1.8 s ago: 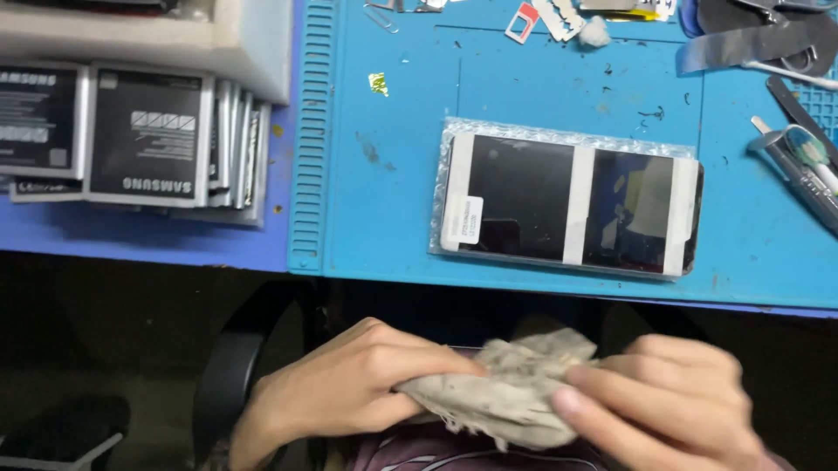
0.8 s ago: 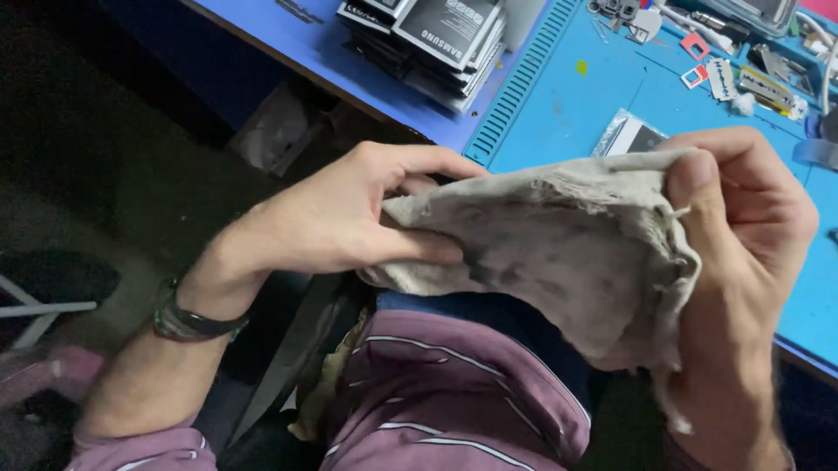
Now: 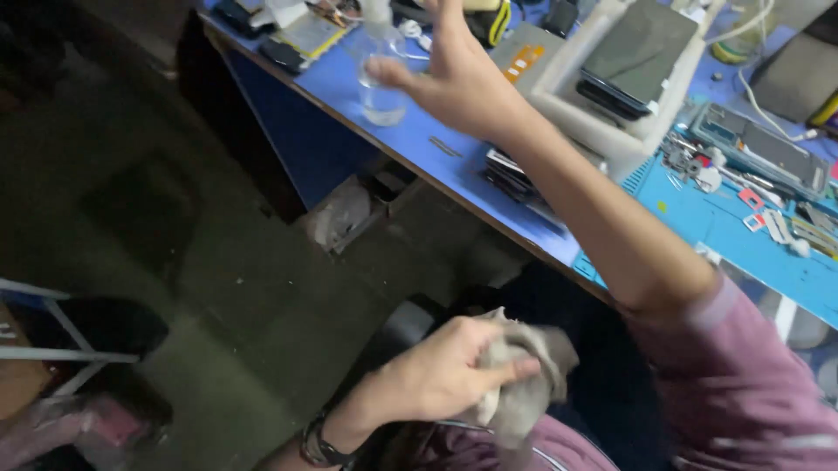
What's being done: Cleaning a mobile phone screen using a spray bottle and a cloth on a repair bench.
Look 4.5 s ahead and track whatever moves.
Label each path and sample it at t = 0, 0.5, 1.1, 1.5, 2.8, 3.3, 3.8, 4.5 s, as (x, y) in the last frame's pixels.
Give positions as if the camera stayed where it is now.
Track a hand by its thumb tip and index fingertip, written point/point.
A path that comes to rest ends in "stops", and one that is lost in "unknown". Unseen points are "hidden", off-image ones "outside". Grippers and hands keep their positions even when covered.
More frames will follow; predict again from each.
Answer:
grey cleaning cloth: (524, 377) (339, 270) (342, 259) (337, 258) (320, 245) (361, 258) (628, 322) outside
clear spray bottle: (381, 72) (433, 190) (455, 325) (451, 319) (396, 93) (389, 101) (389, 101) hidden
left hand: (534, 356)/(533, 345) (320, 202)/(314, 297) (323, 210)/(319, 284) (317, 206)/(314, 275) (273, 194)/(319, 221) (333, 207)/(377, 234) (642, 273)/(645, 268) outside
right hand: (376, 77)/outside (402, 92)/(419, 76) (425, 297)/(417, 321) (426, 302)/(415, 306) (481, 35)/(482, 49) (401, 136)/(401, 84) (655, 347)/(637, 326) outside

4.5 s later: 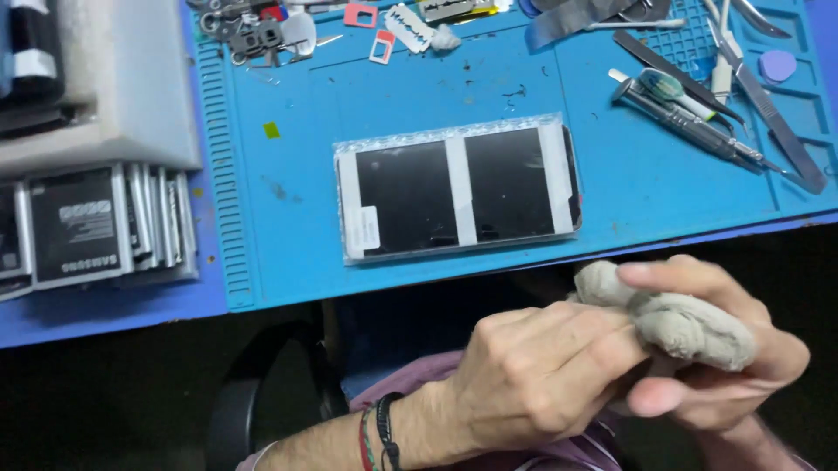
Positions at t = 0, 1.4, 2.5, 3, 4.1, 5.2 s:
grey cleaning cloth: (674, 321) (708, 228) (680, 223) (624, 192) (546, 124) (598, 205)
taped phone with bubble wrap backing: (458, 190) (482, 200) (453, 200) (433, 205) (438, 202) (445, 202)
left hand: (632, 366)/(661, 334) (505, 196)/(559, 104) (489, 262)/(519, 151) (548, 209)/(532, 195) (534, 191)/(540, 179) (546, 196)/(549, 176)
right hand: (663, 393)/(659, 332) (680, 231)/(664, 206) (650, 235)/(642, 202) (606, 200)/(580, 190) (566, 138)/(547, 135) (631, 225)/(592, 219)

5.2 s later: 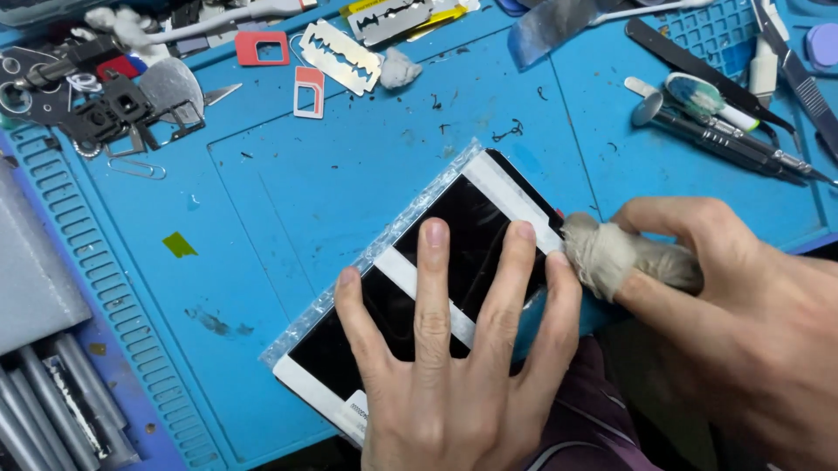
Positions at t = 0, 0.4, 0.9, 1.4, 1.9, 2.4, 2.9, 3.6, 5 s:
grey cleaning cloth: (613, 256) (603, 249) (612, 258) (612, 258) (648, 284) (623, 282) (624, 273) (608, 249) (634, 258)
left hand: (562, 290)/(560, 257) (559, 284)/(558, 272) (563, 283)/(562, 270) (565, 277)/(563, 267) (562, 279)/(562, 271) (564, 278)/(557, 276) (557, 279)/(553, 276) (556, 281)/(553, 283) (562, 289)/(548, 289)
right hand: (658, 281)/(608, 277) (646, 273)/(601, 260) (651, 265)/(572, 228) (657, 275)/(591, 250) (623, 279)/(627, 283) (642, 279)/(591, 264) (624, 292)/(614, 275) (671, 281)/(598, 248) (630, 259)/(602, 250)

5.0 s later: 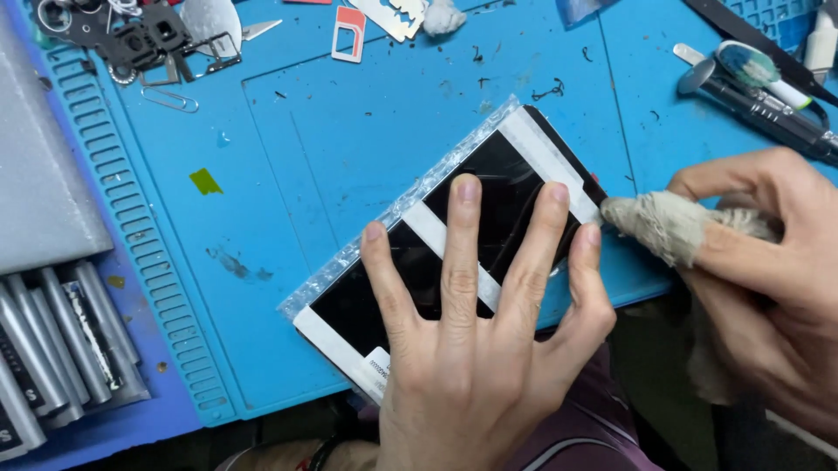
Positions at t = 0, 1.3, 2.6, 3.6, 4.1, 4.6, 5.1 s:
grey cleaning cloth: (668, 226) (670, 259) (692, 249) (754, 246) (743, 229) (608, 225) (567, 214)
taped phone with bubble wrap backing: (450, 255) (461, 255) (468, 257) (502, 280) (441, 271) (423, 264) (415, 264)
left hand: (593, 249)/(583, 242) (594, 252)/(603, 237) (587, 268)/(609, 230) (461, 343)/(543, 213) (556, 317)/(564, 300) (540, 297)/(539, 265) (495, 314)/(523, 255)
right hand: (663, 227)/(634, 218) (695, 259)/(629, 236) (690, 274)/(647, 240) (734, 256)/(726, 201) (753, 256)/(690, 199) (639, 249)/(564, 204) (623, 229)/(580, 190)

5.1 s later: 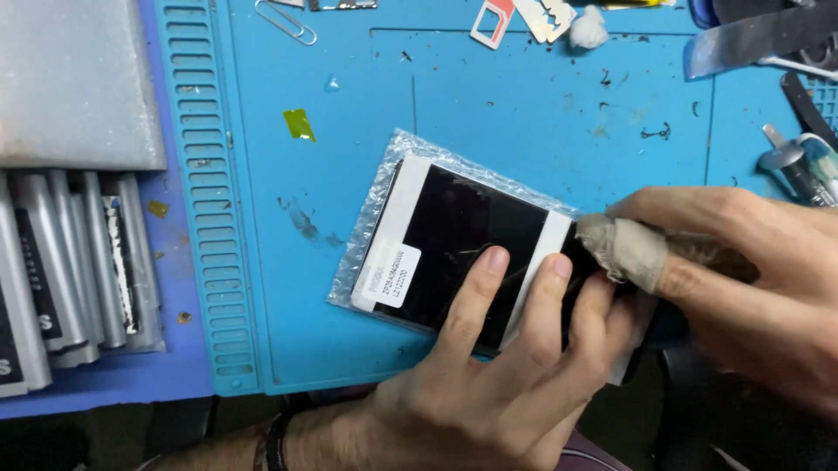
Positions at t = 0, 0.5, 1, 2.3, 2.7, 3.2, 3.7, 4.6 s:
grey cleaning cloth: (628, 251) (700, 273) (632, 246) (636, 242) (603, 231) (542, 217) (556, 209) (559, 210)
left hand: (600, 338)/(628, 285) (620, 330)/(630, 296) (616, 350)/(635, 294) (608, 357)/(638, 298) (570, 356)/(599, 303) (543, 341)/(559, 301) (538, 347)/(546, 315) (564, 338)/(561, 313)
right hand: (685, 278)/(647, 232) (681, 313)/(646, 257) (707, 261)/(603, 233) (711, 246)/(616, 236) (655, 247)/(600, 205) (607, 249)/(519, 216) (627, 208)/(536, 198) (601, 216)/(541, 207)

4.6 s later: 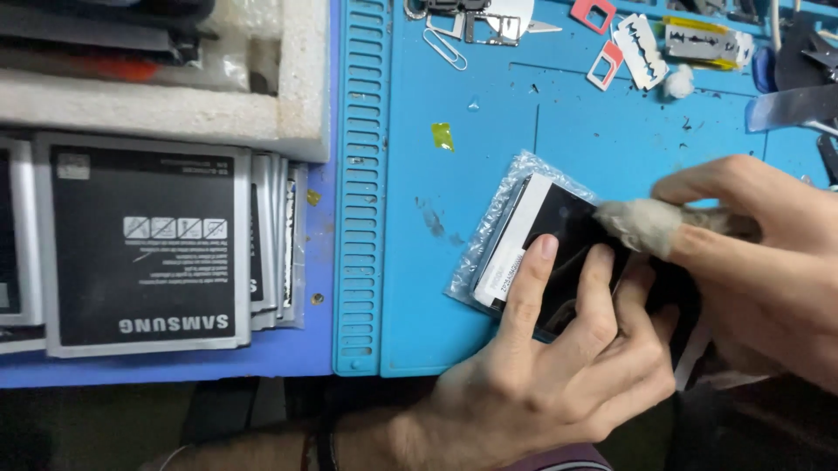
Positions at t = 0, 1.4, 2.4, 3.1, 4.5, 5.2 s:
grey cleaning cloth: (647, 225) (593, 203) (630, 224) (651, 242) (675, 240) (647, 223)
taped phone with bubble wrap backing: (589, 275) (613, 297) (604, 276) (599, 274) (596, 275) (588, 278)
left hand: (660, 331)/(655, 310) (667, 332)/(694, 319) (653, 327)/(674, 302) (645, 324)/(640, 309) (635, 283)/(629, 312) (636, 287)/(632, 317)
right hand: (688, 232)/(629, 221) (635, 259)/(580, 210) (696, 237)/(603, 208) (655, 261)/(634, 232) (686, 242)/(641, 225) (690, 219)/(627, 204)

